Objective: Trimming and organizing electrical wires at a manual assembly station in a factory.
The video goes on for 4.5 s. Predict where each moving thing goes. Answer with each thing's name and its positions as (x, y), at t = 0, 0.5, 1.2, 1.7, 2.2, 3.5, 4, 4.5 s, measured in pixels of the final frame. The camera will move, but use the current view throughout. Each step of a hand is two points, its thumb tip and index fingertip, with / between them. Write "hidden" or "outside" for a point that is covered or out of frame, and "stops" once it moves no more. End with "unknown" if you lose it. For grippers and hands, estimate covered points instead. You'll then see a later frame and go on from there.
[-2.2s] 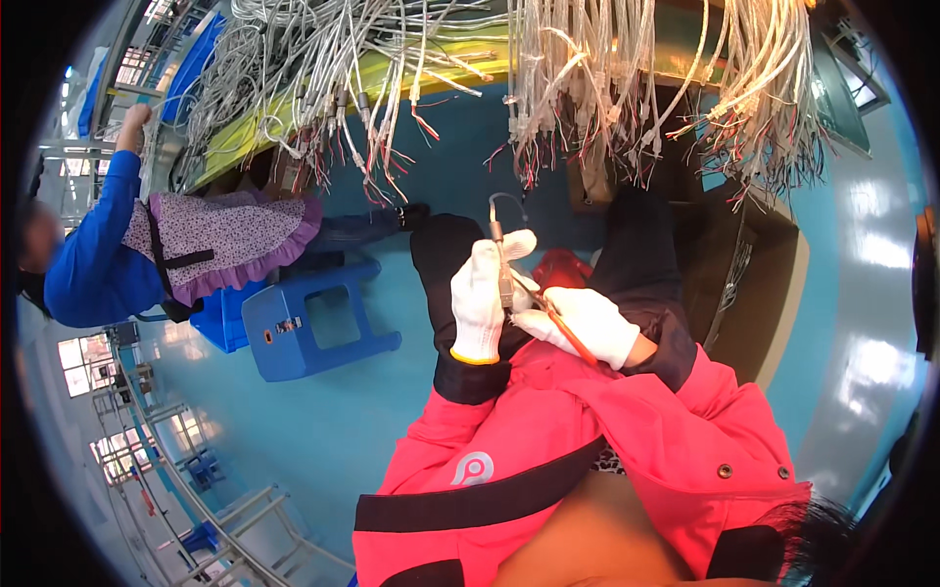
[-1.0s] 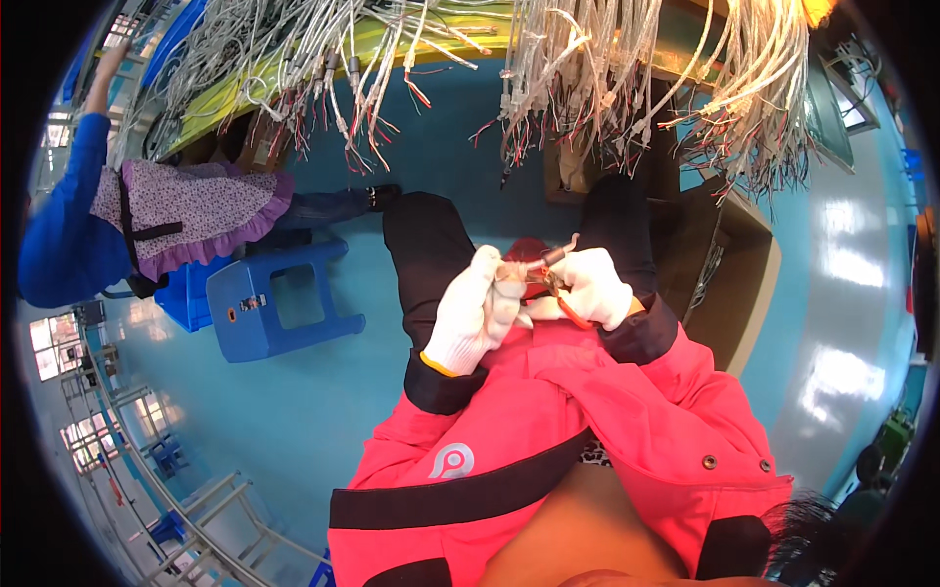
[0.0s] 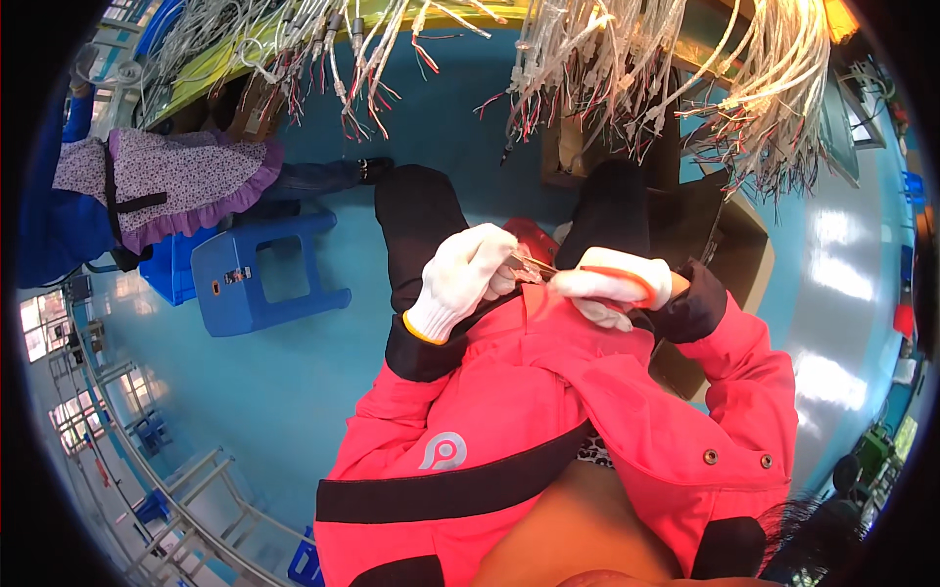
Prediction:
red-handled scissors: (579, 273) (566, 279) (647, 159) (659, 187) (657, 243) (652, 255) (654, 254) (659, 248)
short translucent cable with connector: (517, 264) (531, 238) (499, 218) (440, 177) hidden hidden hidden hidden
left hand: (503, 240)/(513, 257) (531, 265)/(539, 266) (485, 232)/(492, 243) (375, 197)/(404, 229) unknown
right hand: (568, 279)/(609, 305) (544, 274)/(562, 294) (637, 150)/(657, 174) (657, 168)/(653, 179) (651, 220)/(647, 235) (648, 227)/(645, 245) (652, 229)/(647, 243) (659, 223)/(652, 235)

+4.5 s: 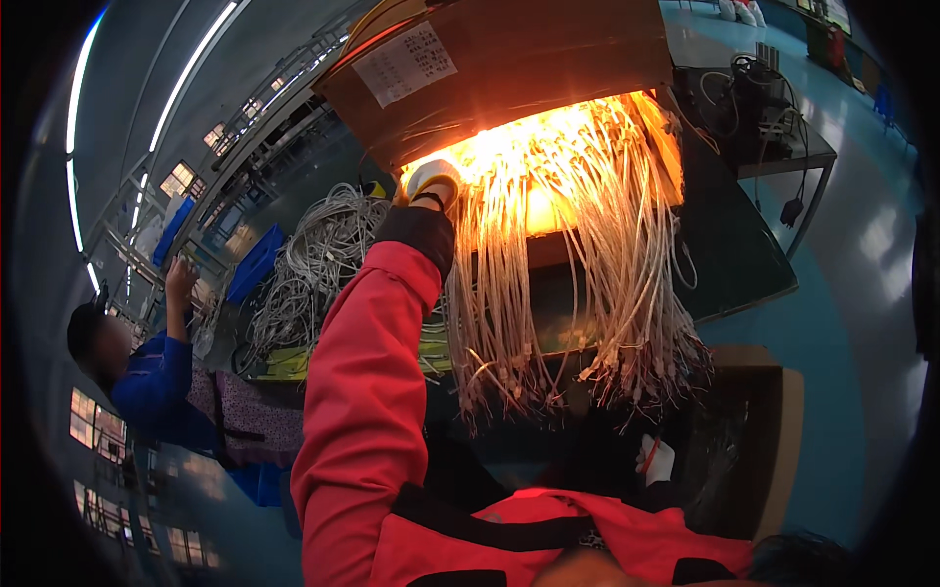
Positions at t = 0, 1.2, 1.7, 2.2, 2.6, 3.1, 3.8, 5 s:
red-handled scissors: (651, 455) (425, 543) (436, 490) (475, 494) (491, 509) (489, 509) (491, 512) (481, 515)
short translucent cable with connector: hidden (419, 480) (418, 493) (452, 482) (457, 481) (456, 483) (462, 482) (449, 474)
left hand: (449, 203)/(438, 197) (385, 542)/(391, 536) (399, 499)/(395, 485) (453, 486)/(470, 479) (443, 466)/(460, 465) (448, 468)/(462, 472) (457, 469)/(469, 474) (441, 473)/(461, 473)
right hand: (645, 436)/(642, 448) (408, 555)/(424, 556) (422, 508)/(440, 515) (464, 502)/(470, 504) (495, 493)/(504, 532) (496, 491)/(485, 521) (492, 502)/(495, 531) (479, 515)/(498, 543)

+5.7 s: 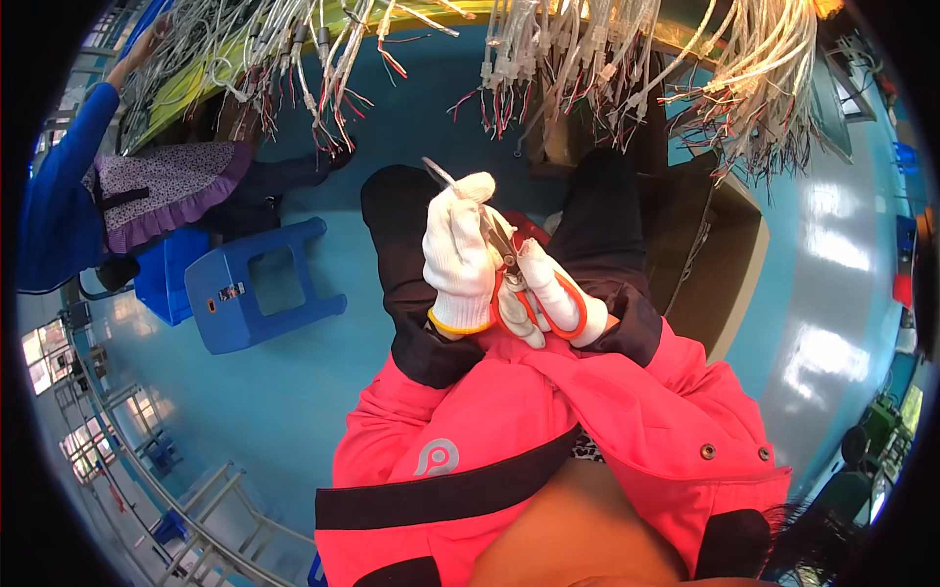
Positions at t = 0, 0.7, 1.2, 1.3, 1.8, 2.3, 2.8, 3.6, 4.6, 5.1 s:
red-handled scissors: (515, 271) (525, 279) (526, 268) (518, 261) (515, 263) (531, 258) (524, 243) (529, 224) (530, 212) (549, 211)
short translucent cable with connector: (461, 197) (470, 200) (465, 212) (467, 215) (471, 225) (469, 210) (469, 192) (472, 179) (484, 211) (496, 232)
left hand: (458, 204)/(473, 185) (467, 215)/(482, 181) (448, 182)/(482, 173) (451, 190)/(481, 178) (466, 199)/(494, 203) (468, 197)/(498, 189) (478, 202)/(492, 199) (468, 189)/(476, 184) (472, 215)/(484, 215) (480, 235)/(499, 238)
right hand: (533, 248)/(526, 318) (548, 237)/(500, 286) (489, 284)/(524, 265) (485, 286)/(528, 255) (486, 293)/(527, 255) (518, 255)/(550, 304) (494, 244)/(528, 269) (510, 243)/(533, 262) (520, 234)/(523, 230) (526, 234)/(520, 245)

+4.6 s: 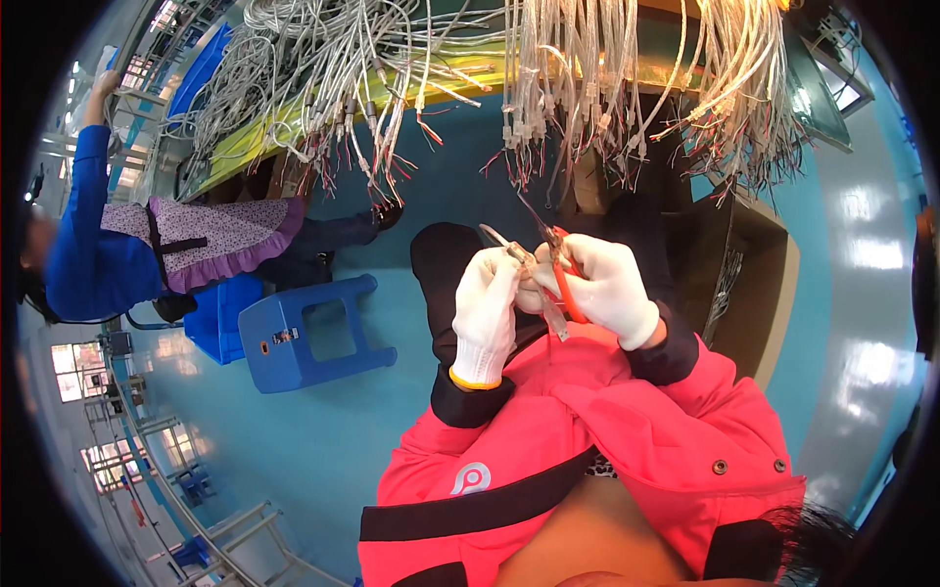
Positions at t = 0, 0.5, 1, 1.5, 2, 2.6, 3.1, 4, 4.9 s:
red-handled scissors: (557, 252) (570, 248) (561, 256) (572, 272) (551, 280) (540, 299) (540, 291) (609, 354) (602, 284)
short translucent cable with connector: (517, 254) (527, 270) (528, 268) (534, 291) (541, 262) (533, 255) (533, 301) (584, 359) (546, 277)
left hand: (507, 257)/(517, 257) (514, 273)/(531, 276) (529, 290)/(531, 289) (520, 287)/(518, 286) (529, 286)/(545, 271) (521, 279)/(530, 263) (537, 320)/(544, 311) (522, 379)/(524, 370) (570, 311)/(576, 286)
right hand: (549, 272)/(552, 268) (551, 269)/(548, 280) (548, 271)/(545, 292) (560, 288)/(560, 315) (542, 298)/(548, 301) (526, 314)/(526, 314) (537, 310)/(546, 301) (578, 374)/(616, 366) (566, 289)/(572, 281)

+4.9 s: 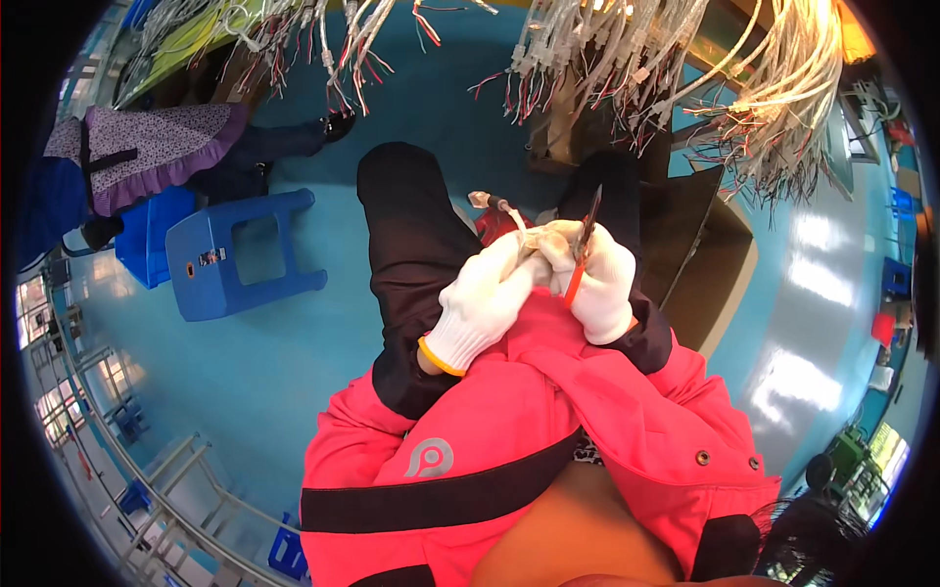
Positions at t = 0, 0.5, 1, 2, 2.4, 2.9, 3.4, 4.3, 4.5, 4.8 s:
red-handled scissors: (583, 247) (700, 226) (634, 147) (575, 224) (643, 160) (553, 237) (555, 201) (545, 265) stops
short translucent cable with connector: (520, 226) (510, 274) (490, 236) (534, 270) (509, 253) (520, 242) (531, 193) (468, 186) (477, 183) (485, 179)
left hand: (541, 270)/(551, 242) (482, 303)/(504, 291) (467, 254)/(499, 264) (510, 281)/(526, 275) (490, 256)/(509, 256) (479, 222)/(487, 228) (529, 261)/(537, 259) (471, 196)/(501, 186) (482, 200)/(510, 193) (486, 195)/(518, 193)
right hand: (542, 245)/(548, 236) (672, 206)/(661, 211) (636, 139)/(637, 151) (559, 243)/(557, 268) (632, 154)/(625, 158) (537, 261)/(524, 257) (526, 214)/(513, 221) (568, 243)/(567, 309) (572, 243)/(561, 309) (554, 254)/(557, 310)

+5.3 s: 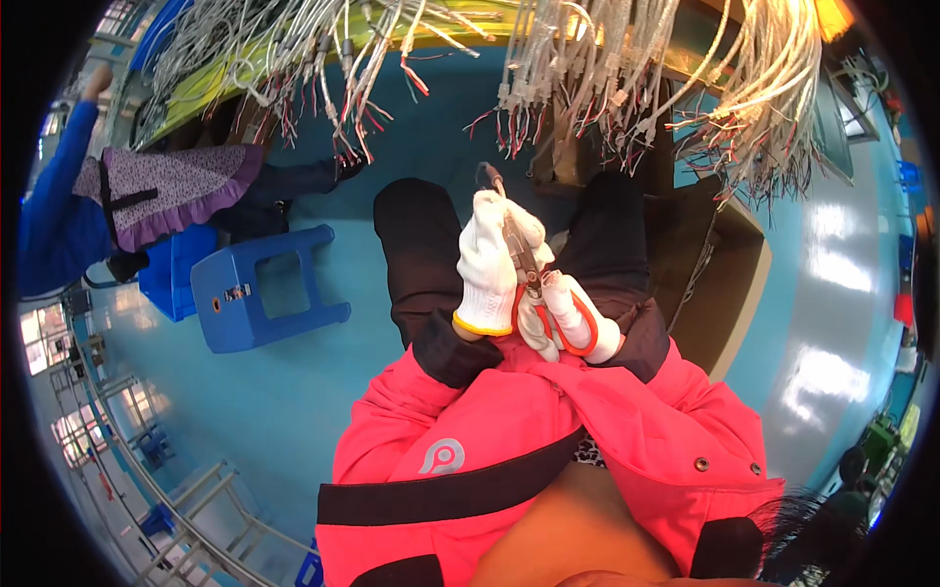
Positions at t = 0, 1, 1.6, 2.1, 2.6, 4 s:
short translucent cable with connector: (499, 192) (519, 196) (518, 200) (523, 200) (535, 210) (534, 211)
left hand: (475, 198)/(518, 225) (493, 198)/(530, 235) (491, 195)/(531, 232) (500, 197)/(537, 230) (513, 214)/(539, 235) (517, 213)/(546, 239)

